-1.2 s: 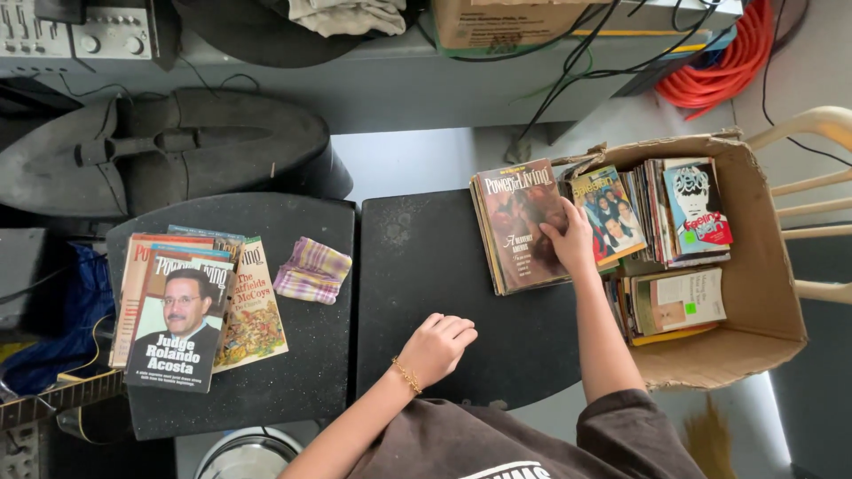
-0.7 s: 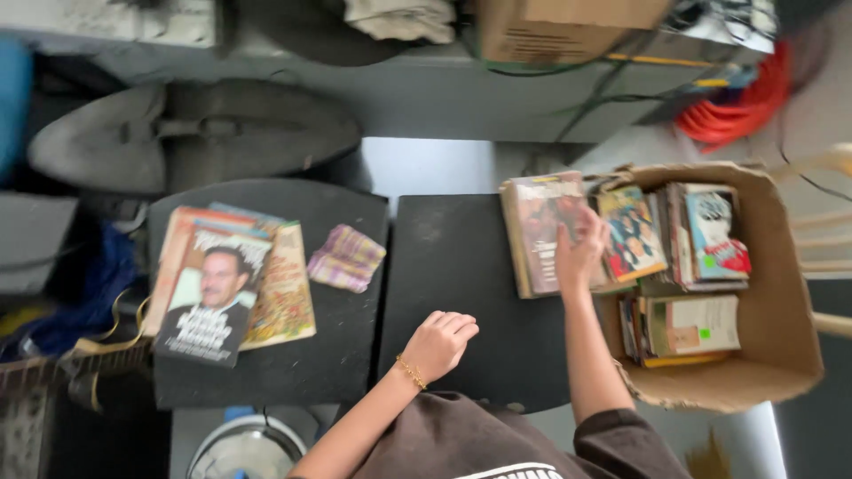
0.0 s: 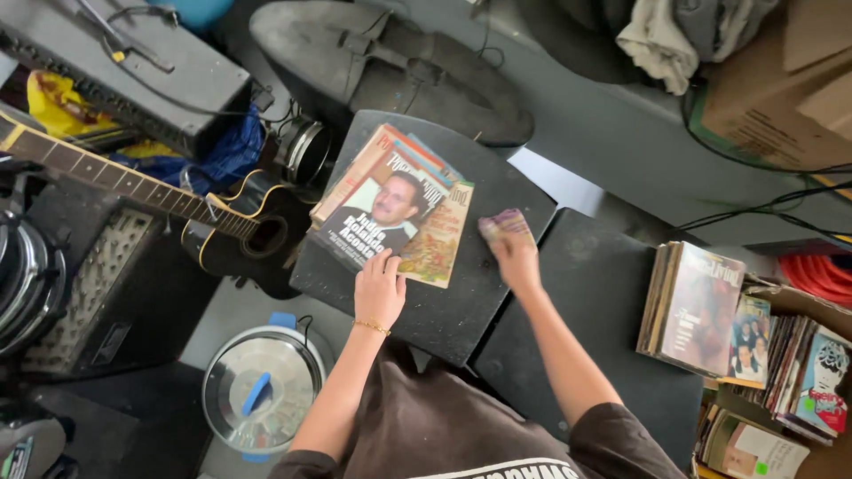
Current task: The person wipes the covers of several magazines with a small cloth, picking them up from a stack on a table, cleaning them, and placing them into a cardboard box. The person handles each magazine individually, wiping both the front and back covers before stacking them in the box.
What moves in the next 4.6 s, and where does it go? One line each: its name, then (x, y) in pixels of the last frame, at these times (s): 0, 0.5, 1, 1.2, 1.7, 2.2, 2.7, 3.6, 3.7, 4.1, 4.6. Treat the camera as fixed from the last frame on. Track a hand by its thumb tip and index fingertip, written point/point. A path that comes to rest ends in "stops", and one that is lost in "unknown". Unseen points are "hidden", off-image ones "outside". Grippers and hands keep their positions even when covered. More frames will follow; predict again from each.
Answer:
purple plaid cloth: (506, 229) (513, 235) (545, 253) (558, 258) (545, 265) (546, 262) (441, 259) (509, 222) (526, 219) (556, 293) (407, 284)
Judge Rolando Acosta magazine with blue back cover: (385, 213) (385, 212) (427, 253) (428, 239) (401, 159) (433, 236) (463, 280) (457, 279) (465, 290) (471, 297) (457, 271)
orange Composed in Secret magazine: hidden hidden (438, 205) (437, 204) (405, 199) (375, 194) stops
left hand: (401, 280)/(399, 261) (377, 279)/(380, 245) (435, 290)/(444, 276) (415, 261)/(425, 246) (402, 217)/(415, 204) (448, 286)/(457, 273) (468, 345)/(470, 316) (466, 319)/(471, 302) (479, 292)/(480, 274) (475, 263)/(477, 239) (428, 317)/(429, 333)
right hand: (499, 244)/(500, 236) (520, 238)/(535, 224) (544, 252)/(548, 247) (556, 255)/(560, 250) (543, 261)/(549, 255) (537, 261)/(545, 254) (444, 256)/(444, 264) (514, 239)/(512, 233) (520, 233)/(524, 229) (547, 292)/(549, 290) (420, 289)/(412, 283)

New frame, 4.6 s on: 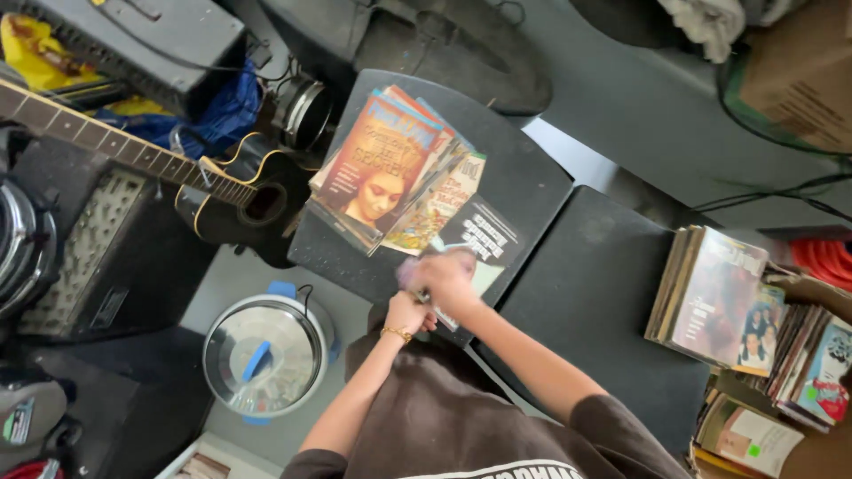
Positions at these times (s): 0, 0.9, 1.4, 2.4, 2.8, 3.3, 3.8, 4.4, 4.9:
purple plaid cloth: (414, 274) (436, 276) (580, 218) (484, 261) (491, 267) (543, 300) (554, 250) (452, 236) (434, 277)
Judge Rolando Acosta magazine with blue back cover: (465, 259) (459, 262) (486, 266) (463, 283) (463, 283) (467, 300) (475, 253) (457, 276) (461, 269)
left hand: (431, 304)/(432, 320) (434, 307)/(433, 324) (465, 296)/(478, 287) (446, 328)/(453, 317) (448, 339)/(452, 321) (483, 270)/(508, 231) (442, 260)/(422, 238) (420, 298)/(406, 296) (423, 296)/(409, 291)
right hand: (425, 277)/(417, 271) (462, 276)/(444, 258) (570, 216)/(573, 225) (496, 254)/(490, 257) (504, 277)/(496, 276) (536, 297)/(546, 291) (541, 262)/(552, 255) (459, 250)/(456, 244) (463, 289)/(457, 277)

